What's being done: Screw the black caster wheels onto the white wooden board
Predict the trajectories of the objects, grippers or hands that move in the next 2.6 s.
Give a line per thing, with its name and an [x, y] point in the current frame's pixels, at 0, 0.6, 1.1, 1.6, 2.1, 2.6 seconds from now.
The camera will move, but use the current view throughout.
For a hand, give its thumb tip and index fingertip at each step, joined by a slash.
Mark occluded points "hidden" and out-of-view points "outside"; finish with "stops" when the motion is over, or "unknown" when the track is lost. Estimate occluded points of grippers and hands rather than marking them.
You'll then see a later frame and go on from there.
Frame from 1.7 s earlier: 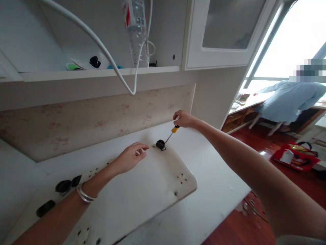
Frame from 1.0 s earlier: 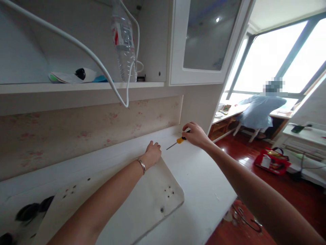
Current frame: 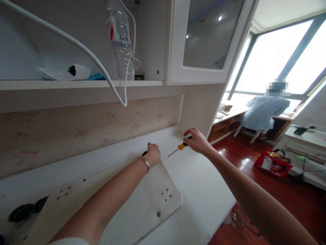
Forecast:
yellow and black screwdriver: [181, 146] [179, 146] [170, 159] [156, 171] [143, 185] [114, 205]
black caster wheel: [145, 153] [145, 153] [145, 153] [135, 164] [123, 174] [89, 198]
left hand: [158, 159]/[157, 153] [160, 155]/[159, 150] [120, 171]/[121, 176] outside outside [90, 209]/[91, 216]
right hand: [185, 139]/[184, 137] [183, 140]/[182, 137] [176, 157]/[174, 159] [162, 171]/[162, 172] [150, 186]/[151, 185] [122, 204]/[123, 204]

